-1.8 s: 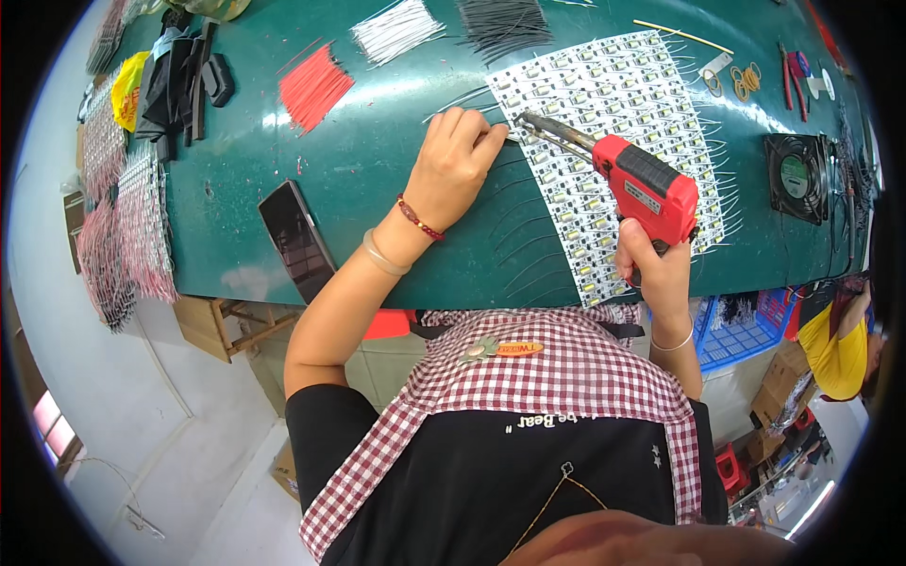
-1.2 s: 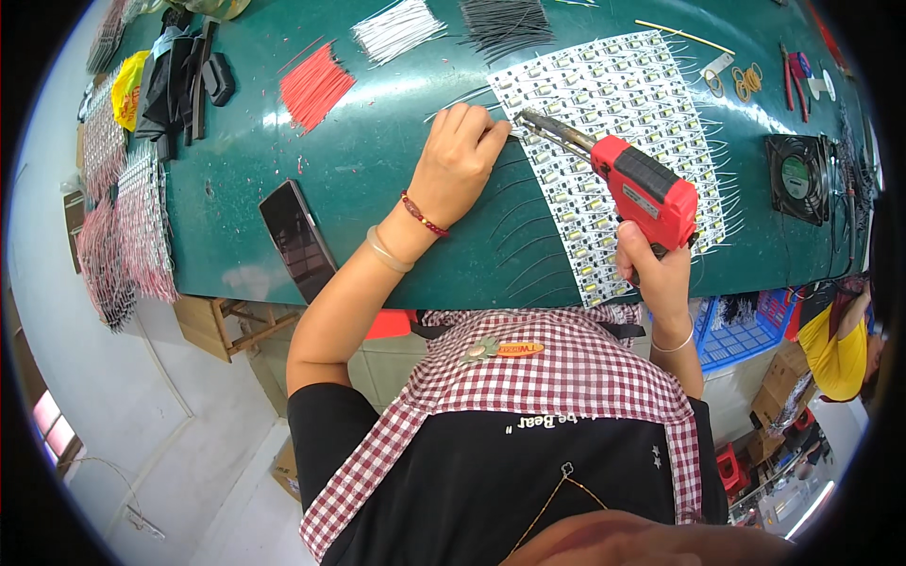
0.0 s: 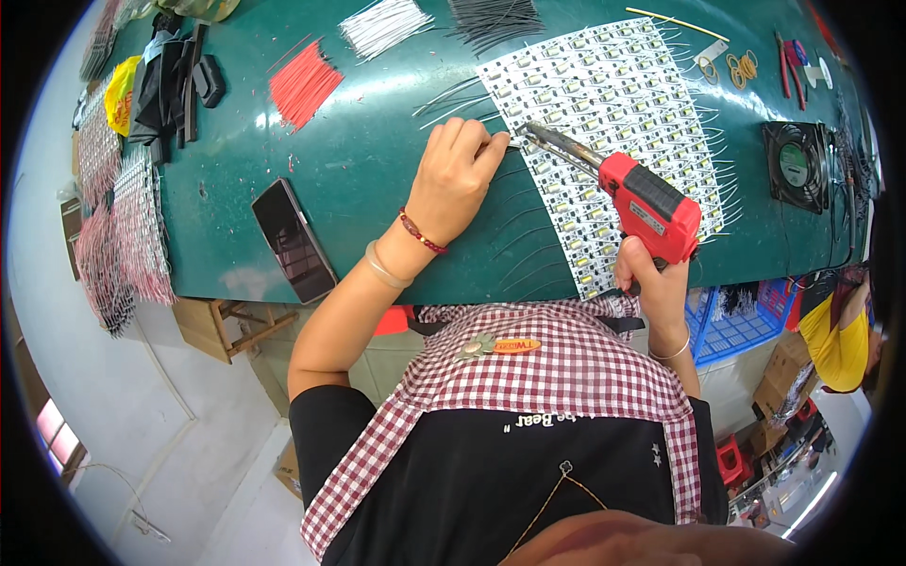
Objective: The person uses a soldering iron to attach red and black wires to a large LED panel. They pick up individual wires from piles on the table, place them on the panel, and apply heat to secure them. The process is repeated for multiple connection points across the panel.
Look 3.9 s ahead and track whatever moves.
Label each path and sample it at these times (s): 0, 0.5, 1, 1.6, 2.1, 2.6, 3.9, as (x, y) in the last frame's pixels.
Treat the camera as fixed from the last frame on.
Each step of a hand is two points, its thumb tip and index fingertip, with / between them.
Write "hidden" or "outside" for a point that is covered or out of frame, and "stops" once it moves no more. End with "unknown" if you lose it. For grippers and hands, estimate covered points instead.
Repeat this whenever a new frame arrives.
red soldering gun: (637, 197) (646, 196) (647, 218) (645, 226) (653, 226) (657, 247) (640, 252)
small bunch of white wires: (512, 143) (511, 142) (521, 163) (522, 160) (522, 160) (528, 177) (531, 175)
left hand: (485, 153)/(504, 137) (487, 151)/(505, 135) (495, 171)/(514, 156) (496, 170)/(513, 155) (498, 170)/(514, 154) (500, 186)/(519, 175) (506, 184)/(524, 173)
right hand: (627, 235)/(621, 239) (624, 242)/(626, 239) (628, 260)/(627, 257) (629, 258)/(627, 270) (629, 269)/(629, 261) (636, 284)/(630, 292) (617, 291)/(618, 282)

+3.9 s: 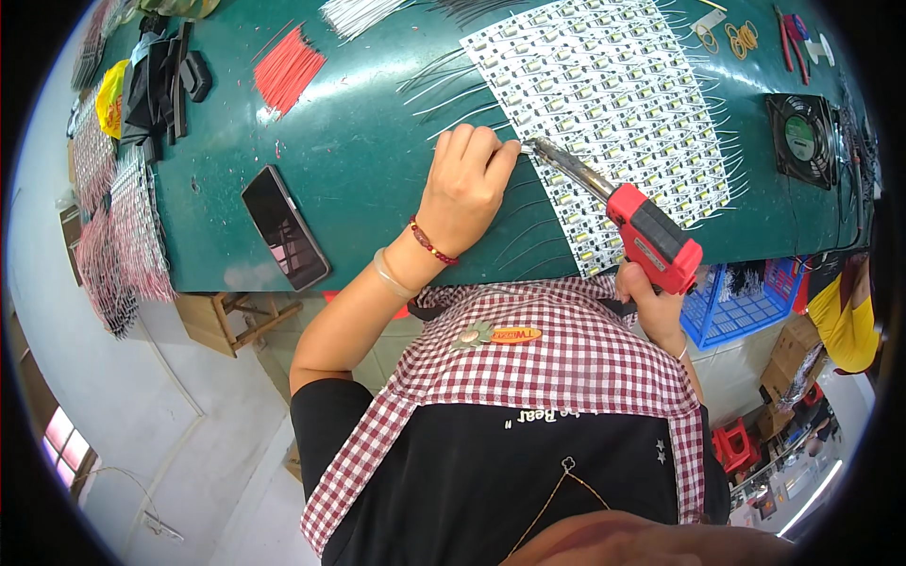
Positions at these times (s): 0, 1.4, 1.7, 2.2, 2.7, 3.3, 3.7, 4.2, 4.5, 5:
red soldering gun: (643, 228) (648, 249) (653, 250) (656, 262) (647, 272) (650, 275) (668, 279) (655, 288) stops
small bunch of white wires: (524, 149) (531, 168) (532, 168) (541, 184) (540, 185) (540, 185) (542, 187) (548, 203) stops
left hand: (498, 159)/(516, 147) (504, 181)/(526, 167) (504, 180)/(525, 167) (511, 197)/(534, 185) (513, 197)/(533, 186) (513, 195)/(532, 186) (514, 195)/(535, 189) (521, 213)/(541, 202) stops
right hand: (620, 269)/(621, 259) (621, 288)/(619, 280) (627, 286)/(626, 275) (627, 300)/(627, 289) (619, 308)/(619, 292) (618, 306)/(621, 298) (640, 313)/(631, 313) (624, 322)/(620, 314) stops

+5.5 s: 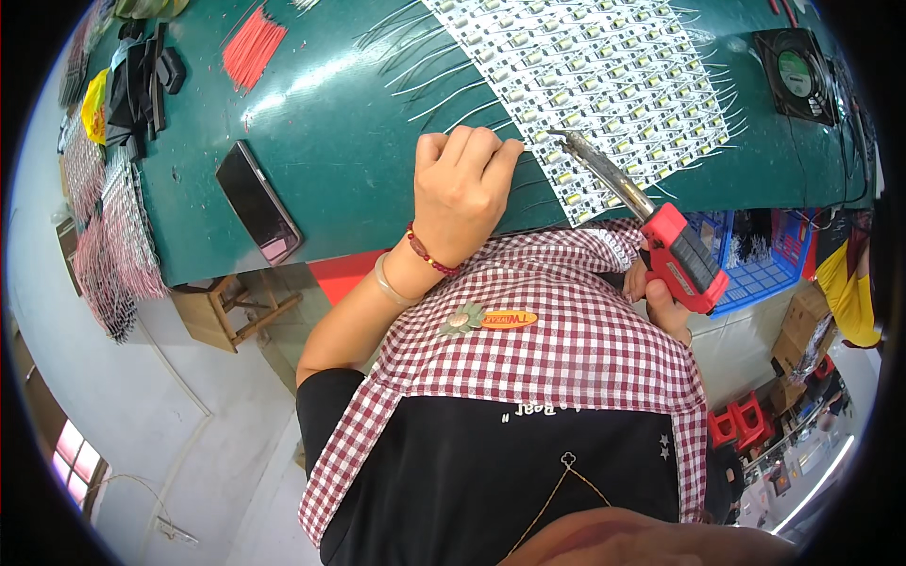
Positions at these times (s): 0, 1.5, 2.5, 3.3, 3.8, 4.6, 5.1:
red soldering gun: (674, 245) (659, 259) (662, 273) (669, 279) (668, 293) (657, 295) (659, 295)
small bunch of white wires: (527, 146) hidden (548, 181) (539, 183) (558, 203) stops
right hand: (646, 285)/(635, 272) (632, 294)/(626, 280) (636, 307)/(632, 299) (637, 312)/(632, 308) (641, 321)/(640, 316) (623, 327)/(627, 315) (625, 327)/(627, 319)

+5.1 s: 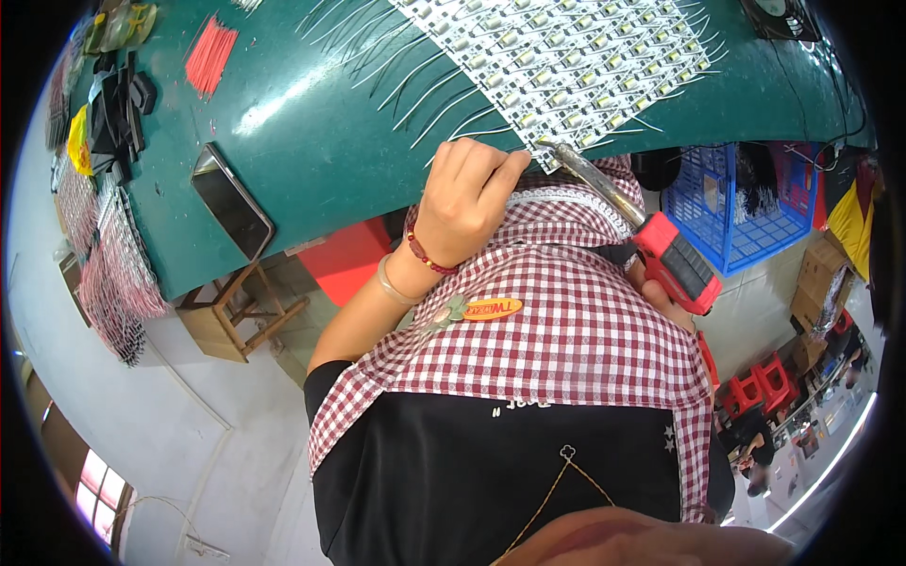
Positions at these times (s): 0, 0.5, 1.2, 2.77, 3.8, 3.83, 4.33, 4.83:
red soldering gun: (665, 252) (673, 255) (673, 264) (712, 177) (716, 55) (716, 54) (738, 55) (736, 47)
left hand: (500, 171)/(526, 157) (506, 184)/(533, 171) (508, 183)/(531, 170) (375, 202)/(381, 182) (243, 53)/(234, 57) (243, 53)/(235, 57) (235, 52)/(227, 47) (221, 51)/(234, 38)
right hand: (632, 290)/(634, 281) (637, 291)/(637, 280) (634, 297)/(642, 272) (703, 224)/(668, 169) (726, 103)/(672, 65) (727, 101)/(672, 63) (739, 91)/(691, 54) (740, 84)/(690, 47)

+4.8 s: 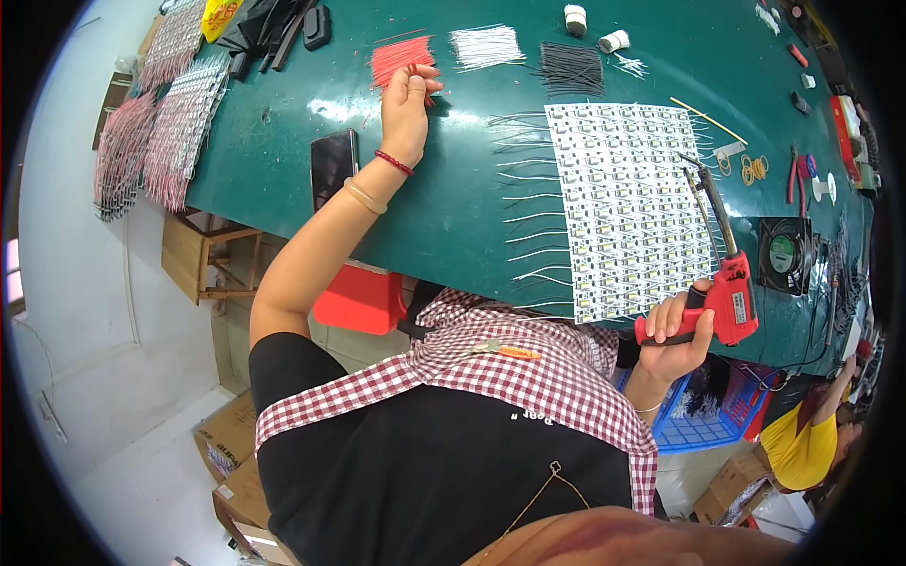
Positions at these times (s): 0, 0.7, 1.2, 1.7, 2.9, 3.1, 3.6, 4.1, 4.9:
red soldering gun: (726, 289) (727, 281) (669, 198) (638, 195) (662, 204) (682, 210) (655, 203) (655, 206) (673, 214)
small bunch of red wires: (422, 85) (463, 108) (578, 223) (577, 232) (591, 236) (577, 192) (554, 140) stops
left hand: (419, 71)/(433, 69) (472, 96)/(475, 95) (592, 223)/(586, 219) (587, 237)/(584, 233) (585, 237)/(593, 230) (566, 187)/(576, 183) (539, 138)/(555, 136) stops
right hand: (716, 311)/(699, 280) (717, 305)/(698, 271) (612, 234)/(630, 213) (597, 235)/(618, 204) (616, 238)/(621, 222) (640, 236)/(639, 221) (630, 230)/(628, 239) (630, 234)/(627, 241) (644, 243)/(644, 244)

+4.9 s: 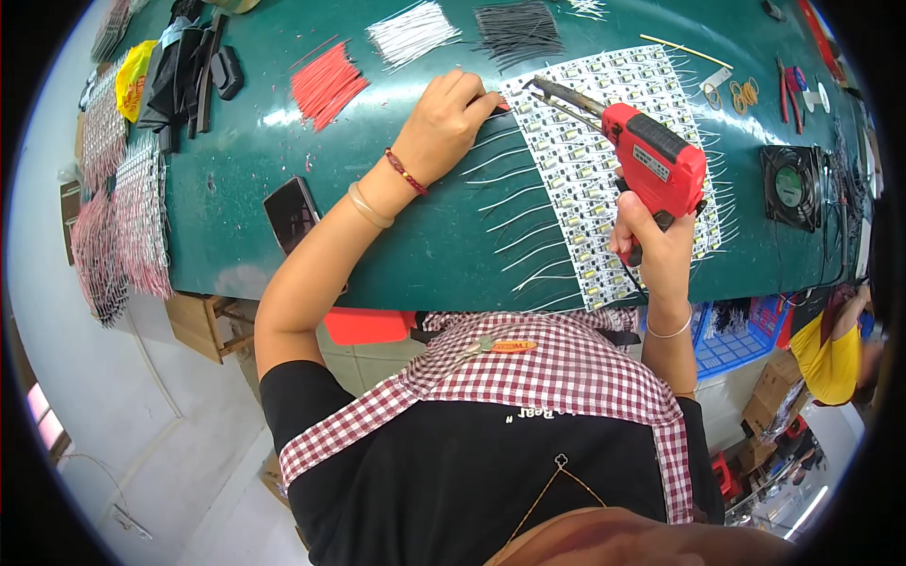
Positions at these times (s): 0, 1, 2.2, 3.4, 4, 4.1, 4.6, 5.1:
red soldering gun: (646, 153) (629, 177) (636, 199) (634, 221) (649, 223) (651, 224) (641, 241) (650, 246)
small bunch of red wires: (501, 105) (511, 124) (517, 138) (524, 153) (525, 153) (524, 153) (531, 173) (531, 174)
left hand: (482, 108)/(497, 100) (496, 128)/(508, 120) (504, 145)/(514, 135) (513, 162)/(521, 151) (515, 160)/(520, 152) (513, 160)/(521, 152) (514, 181)/(527, 170) (514, 181)/(526, 171)
right hand: (621, 194)/(621, 193) (606, 220)/(608, 215) (610, 240)/(614, 233) (610, 261)/(615, 252) (620, 262)/(624, 254) (622, 263)/(625, 257) (619, 277)/(621, 261) (624, 282)/(626, 258)

